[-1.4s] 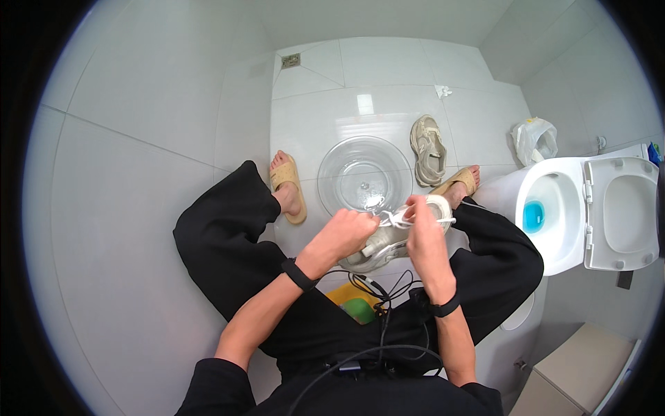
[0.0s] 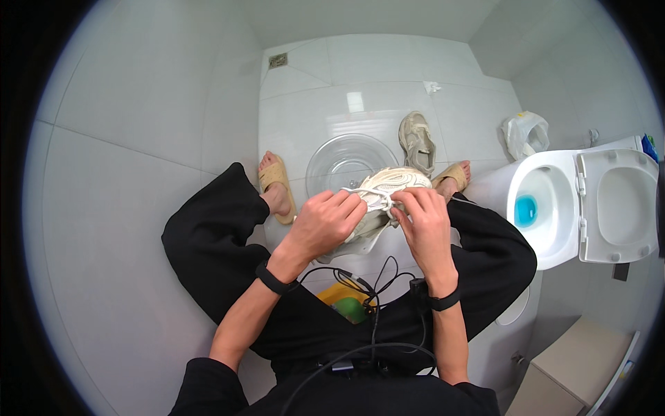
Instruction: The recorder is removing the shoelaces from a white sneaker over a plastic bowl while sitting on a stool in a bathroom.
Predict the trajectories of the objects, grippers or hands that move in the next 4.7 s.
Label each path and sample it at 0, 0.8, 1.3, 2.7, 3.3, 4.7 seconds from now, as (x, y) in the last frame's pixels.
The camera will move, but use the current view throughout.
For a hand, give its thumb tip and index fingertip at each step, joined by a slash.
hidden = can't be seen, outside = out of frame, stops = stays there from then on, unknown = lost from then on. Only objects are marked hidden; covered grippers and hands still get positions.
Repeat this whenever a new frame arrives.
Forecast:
white shoelace: (380, 199) (387, 216) (417, 205) (412, 226) (382, 209) (392, 203)
left hand: (354, 212)/(358, 205) (351, 215)/(358, 207) (348, 210)/(355, 203) (333, 204)/(343, 201) (337, 203)/(344, 200) (347, 212)/(355, 209)
right hand: (396, 209)/(400, 194) (398, 211)/(397, 192) (482, 193)/(485, 189) (478, 200)/(479, 204) (383, 216)/(393, 213) (416, 205)/(419, 196)

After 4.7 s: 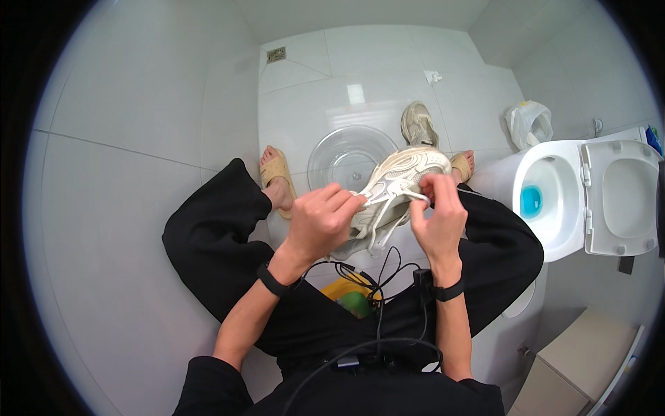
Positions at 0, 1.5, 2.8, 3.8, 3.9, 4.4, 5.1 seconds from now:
white sneaker: (387, 193) (362, 176) (370, 192) (370, 199) (368, 195) (352, 196) (349, 200)
white shoelace: (397, 194) (394, 173) (382, 205) (395, 219) (394, 215) (372, 218) (368, 220)
left hand: (351, 204)/(359, 201) (332, 184)/(337, 181) (337, 187)/(343, 186) (362, 214)/(363, 212) (355, 209)/(356, 208) (338, 204)/(346, 202) (325, 203)/(332, 202)
right hand: (422, 196)/(425, 187) (456, 183)/(465, 177) (387, 204)/(403, 212) (412, 210)/(404, 219) (421, 203)/(413, 213) (383, 215)/(389, 204) (451, 192)/(455, 188)

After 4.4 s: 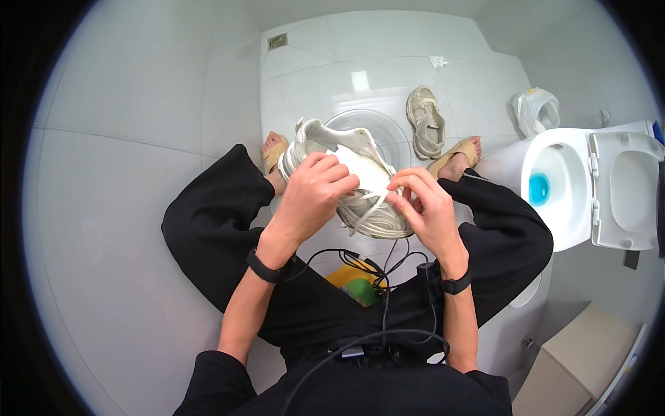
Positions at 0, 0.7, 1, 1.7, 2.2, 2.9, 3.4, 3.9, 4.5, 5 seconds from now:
white sneaker: (355, 180) (351, 184) (346, 182) (355, 190) (365, 193) (352, 190) (345, 180) (357, 227) (353, 204) (317, 204)
white shoelace: (376, 203) (372, 205) (373, 203) (385, 202) (398, 191) (388, 199) (371, 210) (382, 249) (453, 233) (364, 207)
left hand: (340, 188)/(349, 186) (327, 187)/(334, 186) (335, 192)/(342, 193) (339, 193)/(341, 195) (341, 200)/(346, 201) (344, 197)/(344, 199) (331, 191)/(338, 190) (375, 202)/(358, 207) (351, 168)/(327, 184) (333, 183)/(307, 202)
right hand: (387, 200)/(393, 188) (458, 177)/(462, 172) (381, 213)/(387, 188) (431, 190)/(428, 166) (457, 182)/(456, 177) (418, 200)/(416, 192) (387, 216)/(384, 193) (390, 252)/(407, 240) (556, 310)/(564, 310) (409, 283)/(428, 220)

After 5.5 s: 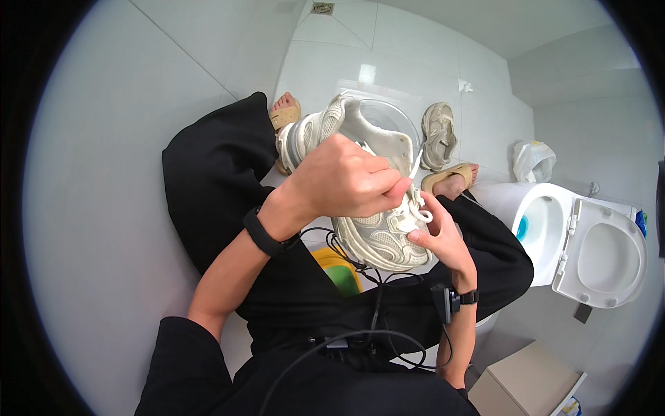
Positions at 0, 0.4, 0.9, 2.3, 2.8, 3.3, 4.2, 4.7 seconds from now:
white sneaker: (364, 192) (374, 204) (376, 187) (396, 150) (379, 151) (438, 165) (417, 189) (420, 171)
white shoelace: (415, 208) (417, 228) (420, 225) (426, 357) hidden hidden hidden hidden
left hand: (396, 179)/(367, 188) (395, 187)/(368, 196) (391, 164)/(362, 173) (359, 98)/(383, 121) (359, 115)/(388, 117) (412, 182)/(416, 146) (339, 75)/(317, 52) (396, 181)/(382, 185)
right hand: (406, 235)/(409, 191) (413, 255)/(416, 235) (429, 263)/(427, 250) (434, 350)/(429, 354) (497, 302)/(507, 269) (466, 224)/(436, 199) (468, 237)/(405, 216) (436, 220)/(422, 202)

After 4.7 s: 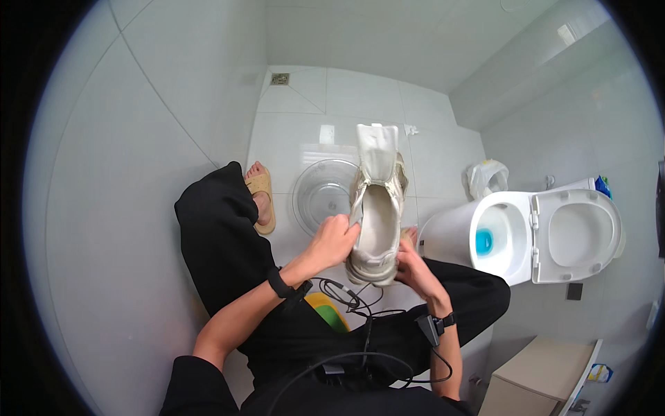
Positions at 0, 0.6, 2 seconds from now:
white sneaker: (377, 213) (401, 223) (456, 231)
left hand: (358, 226)/(348, 231) (379, 249)/(370, 248) (430, 264)/(428, 264)
right hand: (399, 249)/(385, 238) (397, 250)/(393, 256) outside

